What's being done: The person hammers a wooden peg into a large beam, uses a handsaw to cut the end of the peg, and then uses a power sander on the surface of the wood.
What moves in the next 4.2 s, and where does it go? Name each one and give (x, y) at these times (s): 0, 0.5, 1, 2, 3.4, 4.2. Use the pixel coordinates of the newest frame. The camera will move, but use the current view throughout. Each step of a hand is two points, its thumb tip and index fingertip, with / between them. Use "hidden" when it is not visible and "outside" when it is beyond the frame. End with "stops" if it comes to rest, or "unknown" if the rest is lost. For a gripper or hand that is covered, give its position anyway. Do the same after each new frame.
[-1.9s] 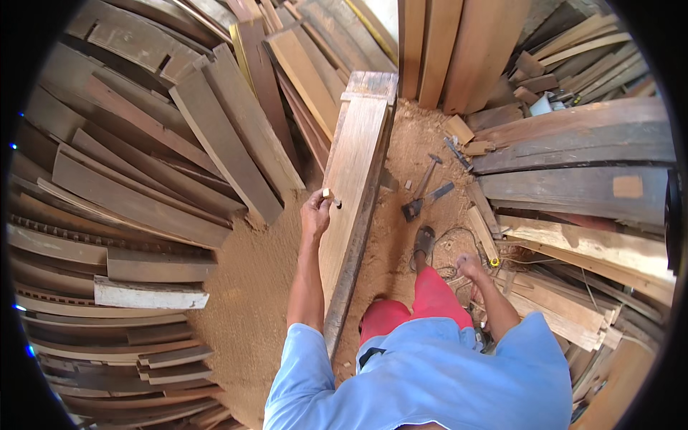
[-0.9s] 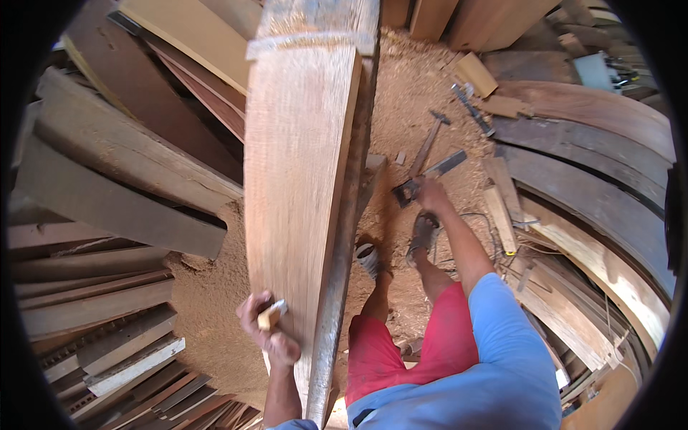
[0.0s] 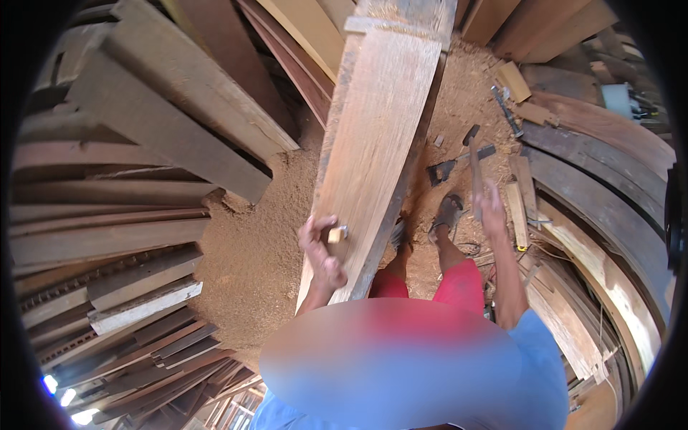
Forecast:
small wooden peg: (338, 234) (349, 200) (358, 212) stops
long pale wooden beam: (368, 161) (368, 161) (370, 168) (359, 187) (343, 260) (365, 211)
hammer with wooden handle: (475, 163) (417, 228) (463, 261) (436, 311) (402, 185) (391, 186)
left hand: (335, 262)/(309, 216) (340, 211)/(347, 185) (352, 270)/(305, 231) (353, 277)/(311, 243) (348, 278)/(303, 241) (327, 299)/(307, 280)
right hand: (476, 196)/(482, 181) (415, 320)/(442, 269) (390, 343)/(422, 309) (361, 352)/(378, 329) (389, 250)/(397, 246) (373, 236)/(378, 240)

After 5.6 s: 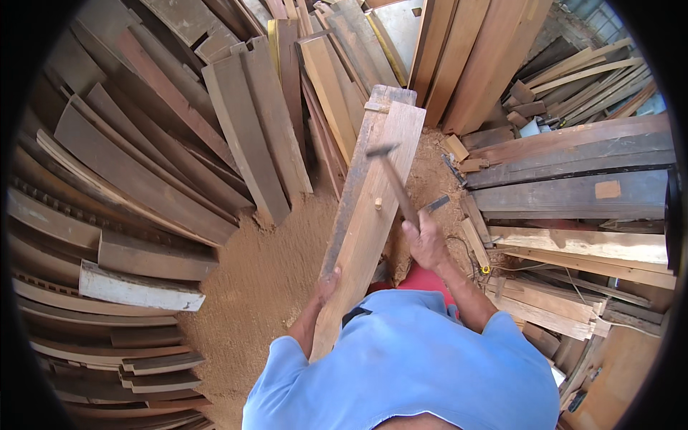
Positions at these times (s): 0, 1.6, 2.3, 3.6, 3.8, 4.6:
hammer with wooden handle: (396, 183) (399, 258) (477, 207) (406, 201) (447, 233) (426, 210)
right hand: (408, 227)/(417, 226) (361, 252)/(364, 255) (435, 229)/(431, 213) (412, 229)/(420, 228) (413, 237)/(421, 236) (414, 239)/(421, 231)

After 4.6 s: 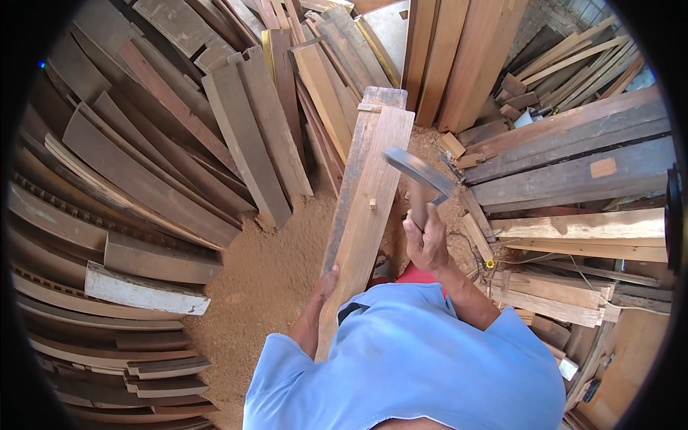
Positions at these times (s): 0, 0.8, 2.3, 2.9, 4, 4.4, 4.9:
long pale wooden beam: (363, 228) (355, 231) (362, 226) (342, 225) (334, 225) stops
hammer with wooden handle: (417, 196) (410, 193) (413, 204) (388, 202) (401, 192) (343, 159) (350, 160)
left hand: (337, 265)/(340, 273) (342, 283)/(328, 275) (359, 295)/(337, 279) (319, 261)/(313, 269) (311, 259)/(318, 267) stops
right hand: (407, 224)/(414, 217) (411, 220)/(416, 223) (405, 221)/(409, 227) (391, 229)/(401, 228) (348, 207)/(354, 195) (340, 198)/(352, 193) (339, 196)/(351, 190)

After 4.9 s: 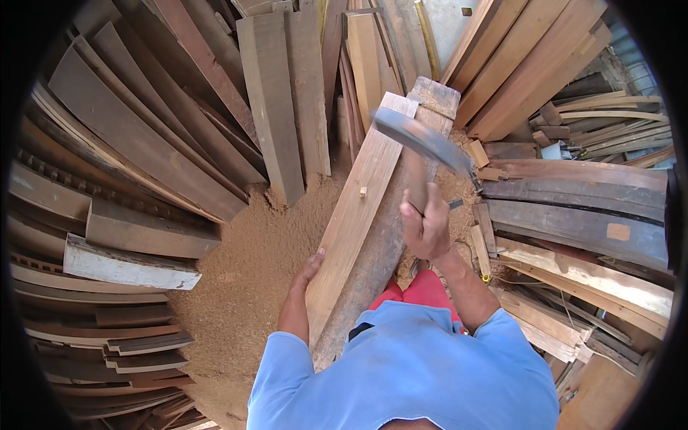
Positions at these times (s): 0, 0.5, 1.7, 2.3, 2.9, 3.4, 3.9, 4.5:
long pale wooden beam: (351, 217) (352, 215) (386, 225) (383, 234) (332, 329) (352, 293) (400, 197) (412, 168)
hammer with wooden handle: (418, 170) (428, 194) (427, 184) (440, 191) (453, 214) (430, 231) (450, 250) (460, 240)
left hand: (322, 249)/(327, 257) (323, 248)/(328, 255) (348, 260)/(345, 265) (375, 268)/(352, 243) (383, 306)/(359, 292) (386, 284)/(364, 266) (409, 218)/(392, 188) (398, 222)/(398, 197)
right hand: (399, 209)/(409, 203) (404, 219)/(413, 205) (428, 215)/(436, 215) (438, 223)/(437, 227) (445, 222)/(444, 230) (436, 248)/(437, 253) (455, 265)/(455, 267) (462, 251)/(458, 244)

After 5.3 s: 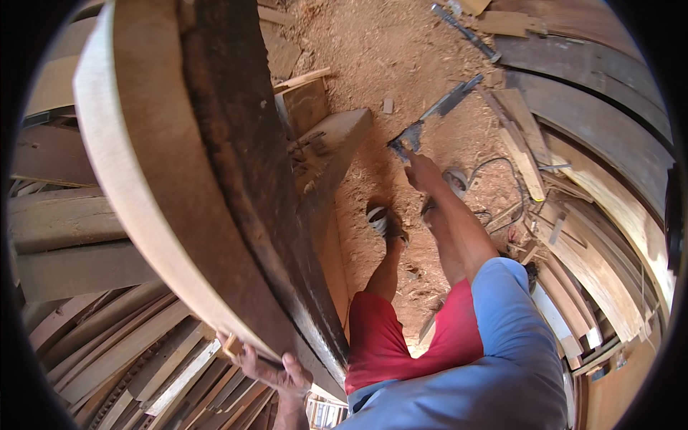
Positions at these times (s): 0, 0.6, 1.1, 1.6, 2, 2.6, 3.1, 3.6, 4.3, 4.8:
small wooden peg: (231, 344) (231, 344) (231, 344) (231, 344) (231, 344) (231, 344) (231, 344) (232, 323) (233, 311) (236, 302)
long pale wooden beam: (156, 193) (174, 192) (221, 282) hidden hidden (252, 351) (246, 341) (260, 346) (260, 346) (258, 305)
handsaw with black handle: (432, 115) (426, 136) (471, 304) outside outside outside outside (302, 413) (301, 424) (280, 415)
left hand: (286, 356)/(242, 343) (286, 356)/(243, 346) (289, 317)/(258, 307) outside outside (290, 330)/(247, 305) (284, 311)/(255, 284) (236, 299)/(223, 284) (235, 305)/(223, 293) (242, 318)/(234, 298)
right hand: (408, 168)/(408, 151) (399, 172)/(405, 167) (485, 299)/(484, 267) outside outside outside outside/(420, 403) (379, 369)/(369, 345) (374, 376)/(364, 356) (355, 369)/(344, 346)

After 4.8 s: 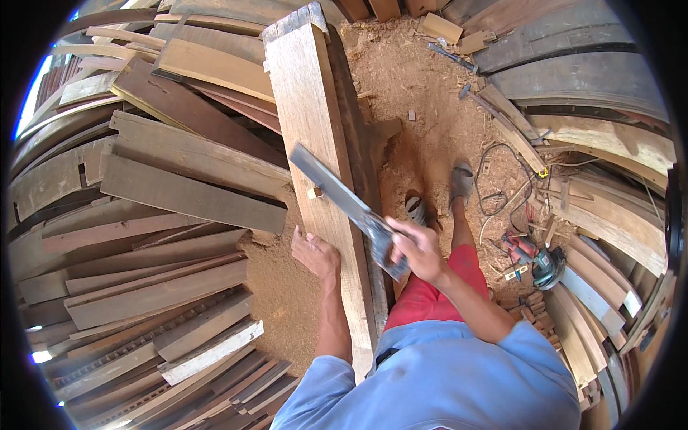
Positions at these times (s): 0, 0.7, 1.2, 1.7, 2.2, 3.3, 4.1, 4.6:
handsaw with black handle: (346, 202) (358, 204) (342, 197) (362, 217) (336, 191) (340, 195) (365, 214) (339, 197)
right hand: (398, 236)/(389, 220) (409, 239)/(401, 222) (397, 235)/(389, 219) (412, 249)/(403, 231) (391, 232)/(383, 215) (392, 228)/(383, 210) (422, 242)/(410, 224) (392, 223)/(383, 207)

